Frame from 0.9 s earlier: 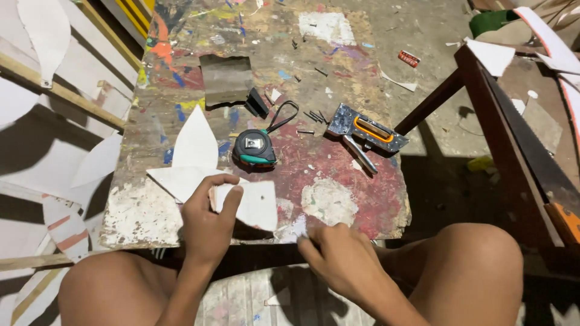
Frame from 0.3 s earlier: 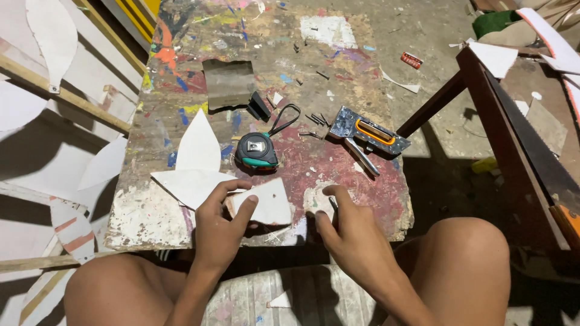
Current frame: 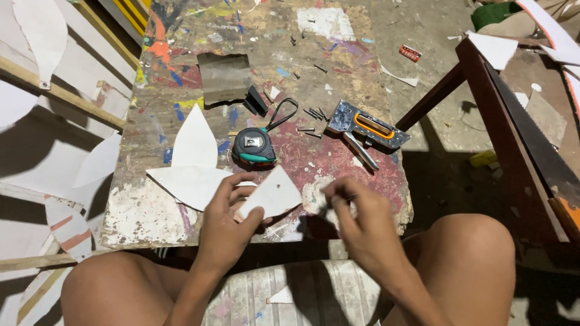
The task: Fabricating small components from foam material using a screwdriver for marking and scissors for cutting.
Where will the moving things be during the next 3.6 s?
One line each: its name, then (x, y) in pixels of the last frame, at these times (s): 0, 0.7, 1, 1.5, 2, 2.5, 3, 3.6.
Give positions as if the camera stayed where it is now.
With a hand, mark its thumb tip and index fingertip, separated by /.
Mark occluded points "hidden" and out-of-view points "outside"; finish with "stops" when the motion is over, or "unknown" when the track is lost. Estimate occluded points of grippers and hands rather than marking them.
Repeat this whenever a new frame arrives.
small white foam piece with a hole: (272, 197) (287, 210) (289, 209) (284, 194) (286, 193) (284, 194) (292, 195) (292, 194)
black-handled screwdriver: (333, 199) (347, 196) (330, 207) (337, 210) (315, 216) (317, 218) (321, 216) (321, 213)
left hand: (261, 210)/(256, 179) (280, 212)/(283, 204) (284, 209)/(279, 207) (280, 201)/(280, 179) (279, 200)/(277, 179) (279, 200)/(276, 179) (285, 204)/(288, 180) (286, 207)/(288, 175)
right hand: (337, 199)/(325, 197) (354, 193)/(350, 194) (338, 217)/(327, 204) (325, 226)/(334, 202) (319, 231)/(313, 207) (321, 230)/(314, 210) (322, 220)/(319, 214) (327, 237)/(316, 215)

